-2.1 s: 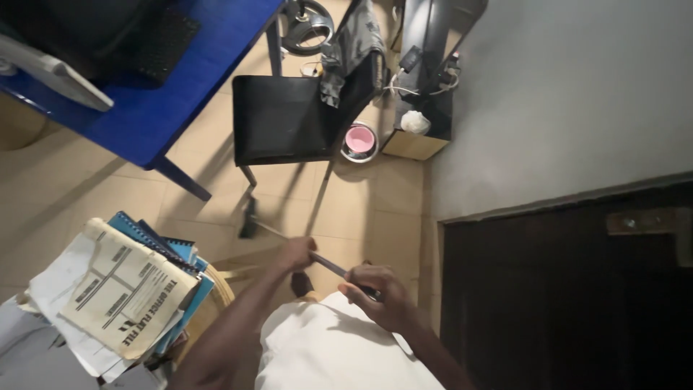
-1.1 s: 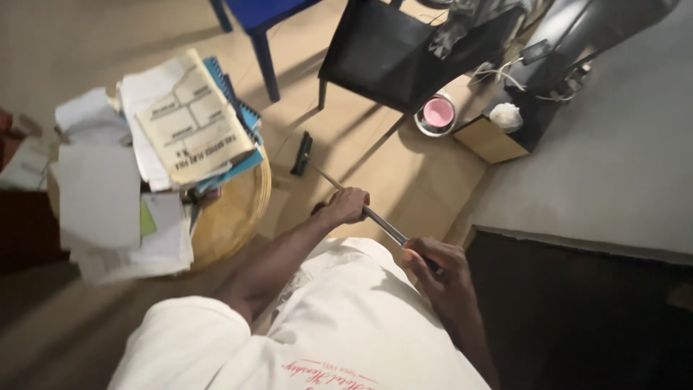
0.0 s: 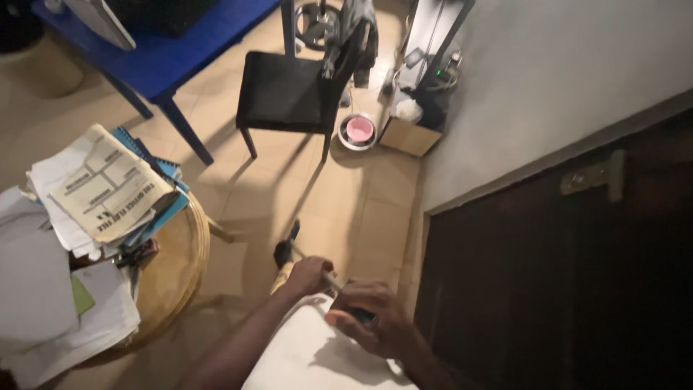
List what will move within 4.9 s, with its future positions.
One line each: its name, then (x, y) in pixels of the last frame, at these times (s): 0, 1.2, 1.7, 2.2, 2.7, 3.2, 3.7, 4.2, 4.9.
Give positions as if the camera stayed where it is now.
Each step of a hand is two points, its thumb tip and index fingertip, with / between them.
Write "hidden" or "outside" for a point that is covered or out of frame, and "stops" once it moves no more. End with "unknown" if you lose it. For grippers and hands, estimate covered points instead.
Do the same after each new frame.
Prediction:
broom with metal handle and teal head: (325, 276) (219, 337) (180, 380) (233, 371) outside (216, 384) (180, 385) (213, 370) (181, 333)
left hand: (333, 284)/(330, 274) (272, 337)/(263, 340) (235, 362)/(231, 356) (284, 371)/(283, 359) (239, 376)/(235, 372) (273, 375)/(271, 371) (249, 372)/(250, 366) (260, 366)/(265, 357) (232, 340)/(237, 333)
right hand: (331, 318)/(340, 319) outside outside outside outside outside outside outside outside

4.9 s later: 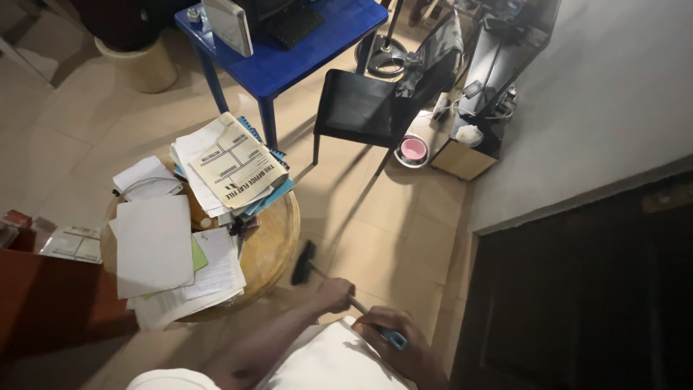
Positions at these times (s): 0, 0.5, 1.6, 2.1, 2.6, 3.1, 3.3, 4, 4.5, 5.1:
broom with metal handle and teal head: (329, 281) (368, 262) (461, 248) (435, 215) (409, 189) (393, 161) (406, 154) (427, 153) (479, 175) (498, 191)
left hand: (347, 302)/(349, 297) (382, 291)/(385, 288) (461, 258)/(451, 259) (437, 248)/(434, 245) (405, 215)/(400, 211) (387, 190)/(386, 187) (403, 193)/(404, 192) (421, 184)/(416, 185) (465, 201)/(462, 201) (482, 216)/(481, 206)
right hand: (356, 331)/(357, 329) (392, 311)/(390, 295) (481, 258)/(482, 256) (470, 243)/(466, 239) (425, 184)/(423, 181) (412, 151)/(410, 152) (426, 147)/(424, 150) (441, 132)/(443, 130) (502, 163)/(503, 158) (527, 190)/(523, 187)

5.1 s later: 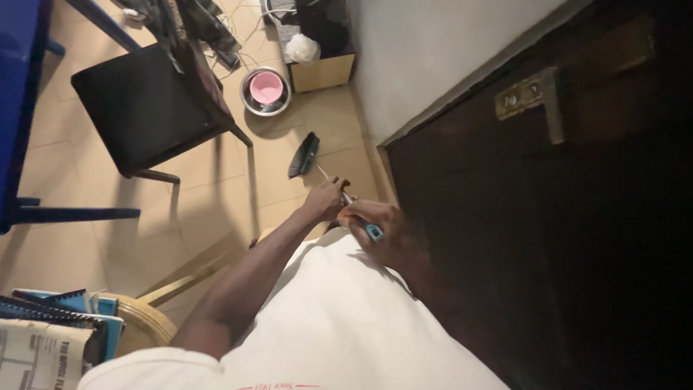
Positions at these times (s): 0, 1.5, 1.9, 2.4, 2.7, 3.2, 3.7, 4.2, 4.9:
broom with metal handle and teal head: (340, 191) (384, 211) (312, 234) (229, 284) (237, 291) (215, 327) (323, 300) (339, 337) (395, 313)
left hand: (351, 202)/(348, 185) (382, 222)/(388, 210) (334, 235)/(324, 232) (256, 273)/(256, 267) (277, 282)/(278, 278) (252, 299)/(252, 296) (339, 291)/(341, 282) (352, 309)/(346, 304) (397, 291)/(396, 285)
right hand: (348, 223)/(344, 217) (392, 235)/(388, 233) (337, 281)/(331, 272) (226, 341)/(216, 337) outside/(190, 376) outside outside/(312, 379) outside outside

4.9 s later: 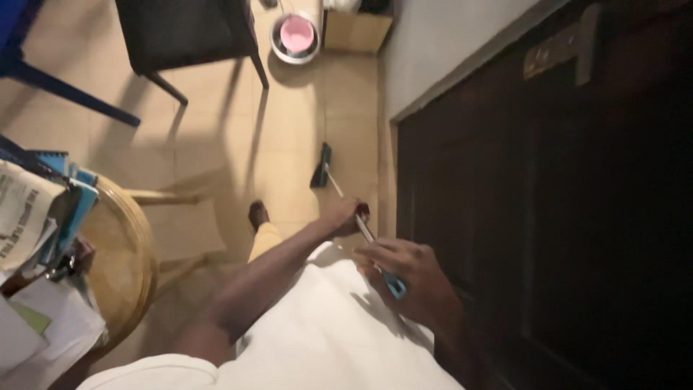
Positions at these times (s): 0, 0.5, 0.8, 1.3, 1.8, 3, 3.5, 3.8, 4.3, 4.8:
broom with metal handle and teal head: (355, 214) (298, 220) (294, 208) (281, 196) (227, 203) (228, 210) (232, 216) (222, 231) (289, 263) (279, 282)
left hand: (364, 218)/(365, 215) (316, 225)/(311, 217) (307, 212)/(307, 207) (309, 212)/(312, 205) (253, 214)/(258, 206) (261, 229)/(266, 220) (266, 232)/(270, 221) (250, 235)/(254, 227) (306, 259)/(308, 254) (295, 270)/(294, 265)
right hand: (359, 269)/(357, 256) (326, 249)/(320, 233) (304, 251)/(303, 241) (267, 230)/(266, 205) (201, 230)/(208, 217) (201, 243)/(213, 227) (175, 253)/(184, 238) (201, 274)/(208, 253) (281, 316)/(284, 300) (285, 346)/(285, 320)

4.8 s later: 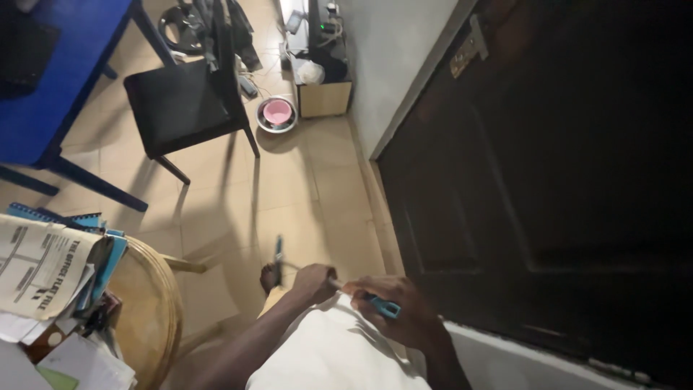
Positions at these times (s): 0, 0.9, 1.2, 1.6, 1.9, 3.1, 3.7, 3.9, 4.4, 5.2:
broom with metal handle and teal head: (327, 281) (318, 300) (287, 318) (304, 330) (271, 334) (295, 350) (322, 366) (315, 373) (339, 368) outside
left hand: (335, 285)/(332, 281) (326, 304)/(325, 297) (296, 320)/(298, 310) (319, 329)/(322, 322) (294, 340)/(297, 332) (310, 344)/(312, 337) (339, 364)/(337, 351) (330, 372)/(329, 358) (352, 363)/(358, 350) outside
right hand: (353, 301)/(347, 284) (354, 323)/(350, 310) (299, 351)/(297, 333) (304, 374)/(294, 346) (260, 384)/(258, 356) outside outside outside outside outside

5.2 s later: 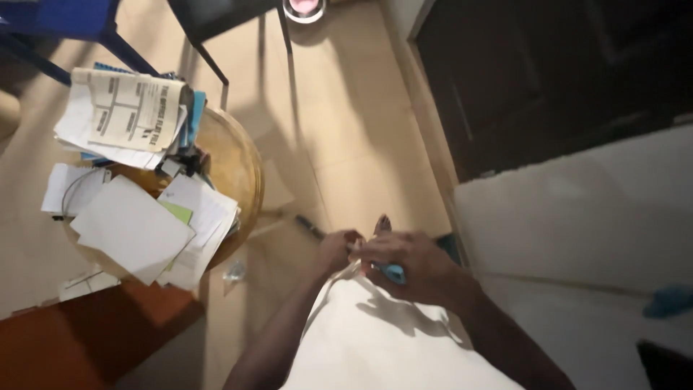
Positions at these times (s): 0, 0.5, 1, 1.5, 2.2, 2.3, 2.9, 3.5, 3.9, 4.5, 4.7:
broom with metal handle and teal head: (346, 247) (353, 242) (368, 265) (435, 262) (439, 286) (421, 278) (364, 263) (350, 255) (385, 235) (425, 207) (422, 200)
left hand: (361, 248)/(361, 241) (364, 242)/(365, 241) (372, 268)/(373, 258) (427, 255)/(428, 249) (431, 288)/(425, 280) (419, 277)/(410, 273) (373, 263)/(374, 256) (392, 308)/(391, 297) (431, 271)/(427, 260) (485, 198)/(481, 195) (485, 185)/(479, 185)
right hand: (363, 275)/(351, 256) (340, 299)/(338, 275) (381, 327)/(374, 306) (472, 319)/(462, 308) (475, 306)/(467, 288) (456, 305)/(448, 286) (364, 299)/(363, 268) (381, 292)/(382, 278) (405, 268)/(404, 255) (417, 222)/(416, 213) (415, 211)/(414, 203)

